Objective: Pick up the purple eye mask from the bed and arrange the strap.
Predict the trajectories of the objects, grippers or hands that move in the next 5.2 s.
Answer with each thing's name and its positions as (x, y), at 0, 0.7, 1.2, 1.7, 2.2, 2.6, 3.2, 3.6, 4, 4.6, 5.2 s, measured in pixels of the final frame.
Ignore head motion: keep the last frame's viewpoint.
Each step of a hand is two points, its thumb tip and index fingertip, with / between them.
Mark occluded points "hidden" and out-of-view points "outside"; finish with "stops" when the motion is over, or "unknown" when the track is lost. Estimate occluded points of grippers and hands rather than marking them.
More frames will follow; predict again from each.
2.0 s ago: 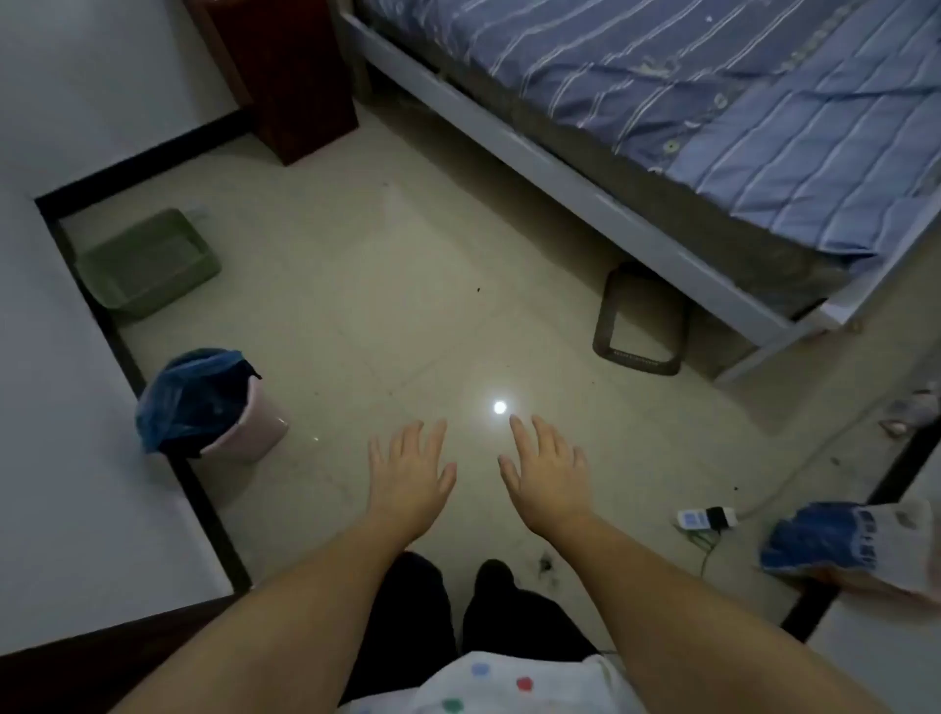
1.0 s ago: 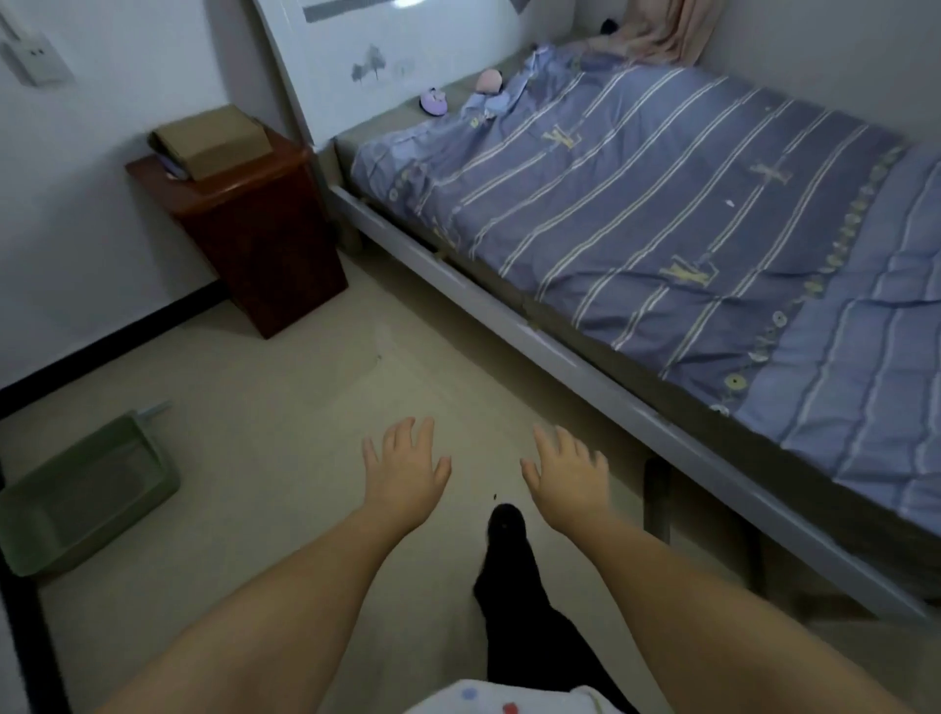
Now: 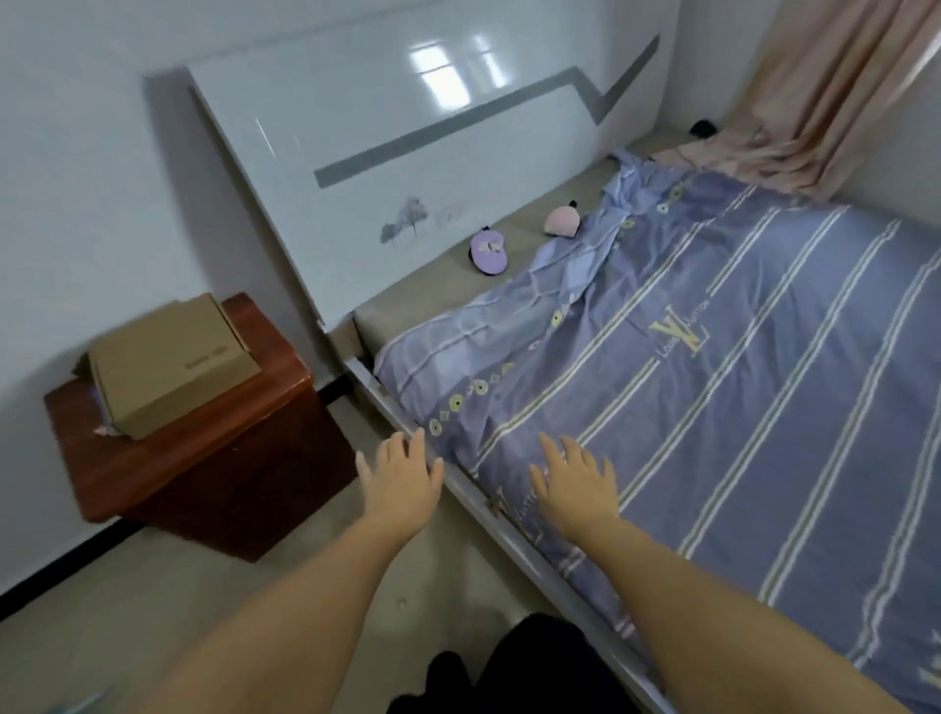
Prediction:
purple eye mask: (488, 252) (488, 252) (491, 246) (483, 258) (461, 234) (328, 254) (108, 393) (74, 349) (141, 313) (202, 310) (177, 370)
left hand: (437, 458)/(417, 427) (466, 276)/(458, 277) (483, 260)/(478, 267) (469, 259)/(478, 255) (431, 253)/(449, 244) (308, 242)/(320, 245) (52, 356)/(37, 349) (40, 339)/(78, 316) (54, 367)/(67, 410) (2, 336)/outside (142, 398)/(138, 335)
right hand: (534, 464)/(545, 432) (506, 291)/(511, 285) (494, 317)/(500, 313) (499, 303)/(503, 299) (482, 224)/(468, 225) (363, 230)/(341, 214) (119, 379)/(142, 383) (68, 344)/(64, 339) (158, 305)/(160, 291) (223, 313)/(240, 308) (179, 380)/(149, 388)

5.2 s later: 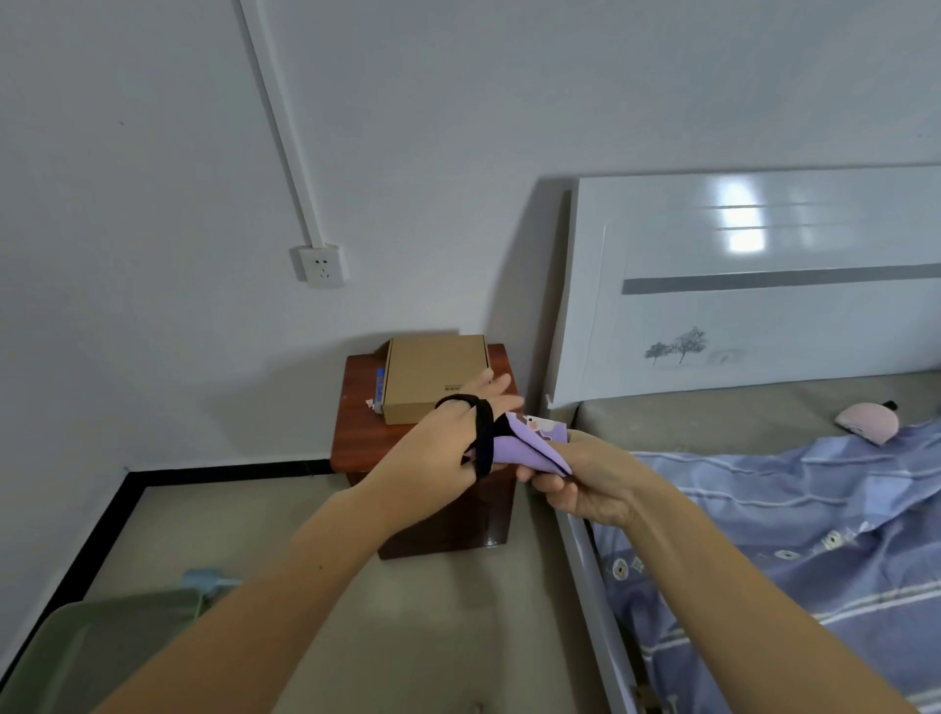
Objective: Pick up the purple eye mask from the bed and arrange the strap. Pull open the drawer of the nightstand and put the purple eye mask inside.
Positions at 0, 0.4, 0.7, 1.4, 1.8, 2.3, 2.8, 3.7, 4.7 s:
purple eye mask: (526, 445) (541, 471) (550, 489) (568, 472) (535, 497) (508, 457) (454, 469) (483, 466) (493, 528)
wooden nightstand drawer: (411, 480) (411, 480) (411, 480) (411, 480) (411, 480) (411, 480) (411, 480) (432, 468) (441, 535)
left hand: (480, 444)/(502, 394) (496, 475)/(510, 423) (501, 475)/(557, 451) (494, 483)/(547, 475) (477, 466)/(498, 471) (479, 493)/(487, 484) (432, 473)/(424, 469) (370, 477)/(364, 461) (356, 562)/(349, 543)
right hand: (515, 448)/(505, 451) (522, 481)/(507, 475) (504, 454)/(473, 469) (518, 444)/(503, 436) (517, 472)/(489, 440) (527, 449)/(507, 436) (474, 470)/(463, 457) (497, 462)/(502, 453) (507, 537)/(504, 537)

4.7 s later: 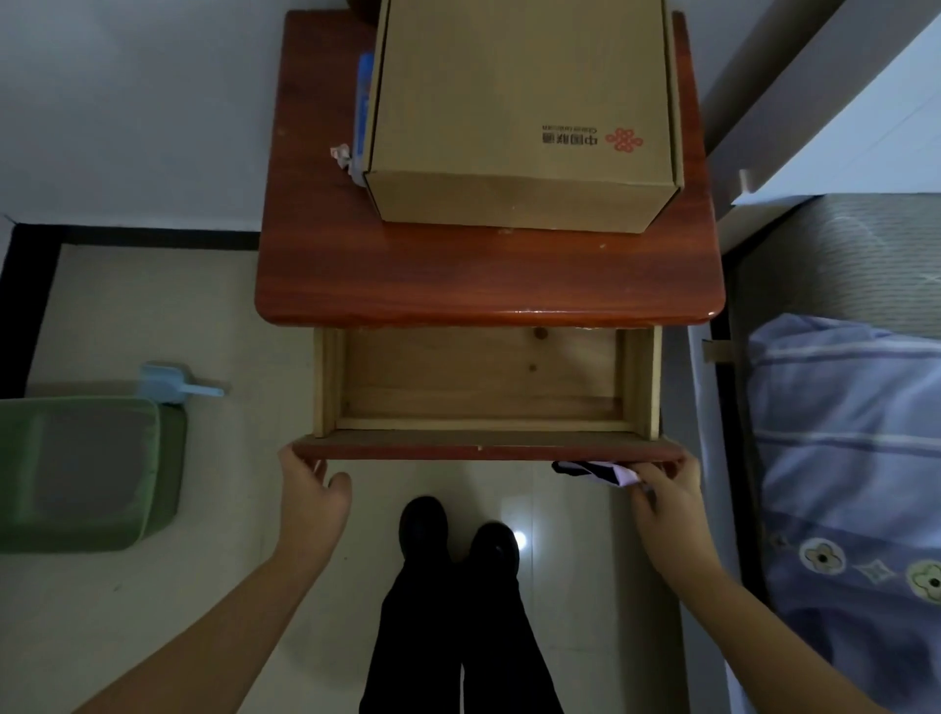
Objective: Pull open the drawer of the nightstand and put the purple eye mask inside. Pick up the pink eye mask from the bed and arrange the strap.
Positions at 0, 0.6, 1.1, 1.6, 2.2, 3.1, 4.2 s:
purple eye mask: (600, 473) (557, 494) (414, 375) (402, 374) stops
left hand: (337, 478)/(322, 441) (336, 439)/(298, 403) (390, 379)/(386, 375) (411, 419)/(409, 401) outside outside outside
right hand: (618, 477)/(608, 471) (583, 487)/(573, 500) (435, 367)/(442, 355) (514, 391)/(538, 370) outside outside outside

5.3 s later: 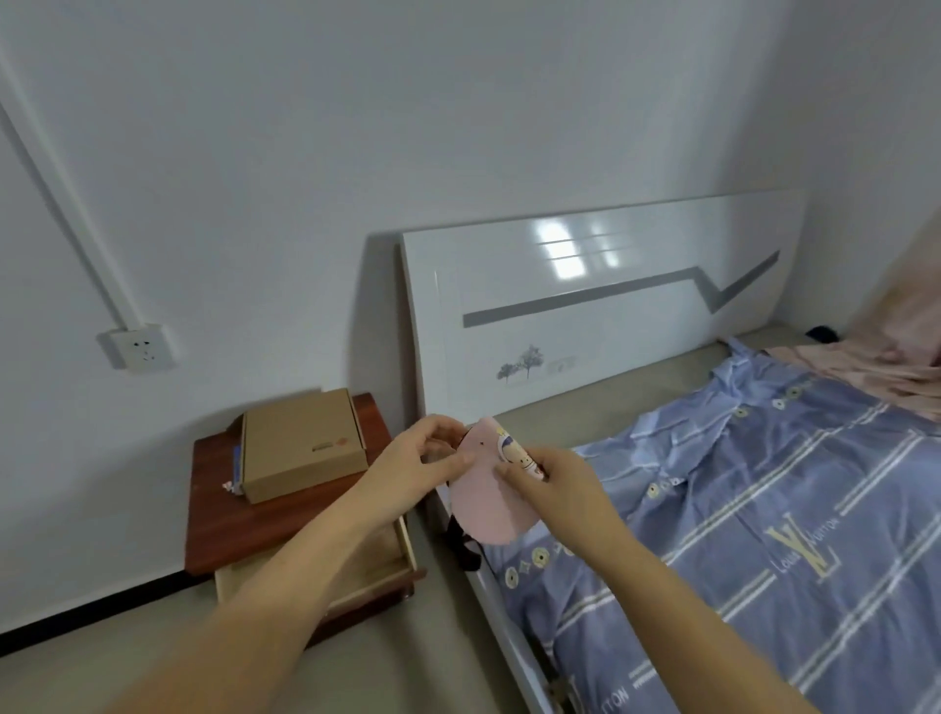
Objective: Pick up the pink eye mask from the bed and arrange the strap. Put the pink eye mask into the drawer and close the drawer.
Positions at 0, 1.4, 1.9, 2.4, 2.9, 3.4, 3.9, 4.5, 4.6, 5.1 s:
pink eye mask: (493, 483) (504, 444) (507, 541) (514, 545) (446, 480) (399, 541) (311, 523) (326, 535) (321, 527) (303, 506)
wooden nightstand drawer: (346, 589) (346, 589) (346, 589) (346, 589) (346, 589) (346, 589) (346, 589) (346, 589) (346, 589) (328, 596)
left hand: (473, 452)/(475, 431) (440, 491)/(415, 407) (462, 507)/(481, 470) (479, 509)/(505, 473) (417, 440)/(430, 404) (388, 554)/(396, 563) (318, 578)/(320, 579) (329, 579)/(330, 581) (323, 585)/(331, 586) (280, 640)/(279, 636)
right hand: (498, 463)/(519, 490) (516, 436)/(512, 432) (478, 515)/(439, 490) (459, 460)/(460, 456) (460, 472)/(446, 470) (418, 533)/(434, 544) (361, 557)/(367, 572) (369, 559)/(370, 563) (374, 559)/(373, 567) (387, 579)/(380, 581)

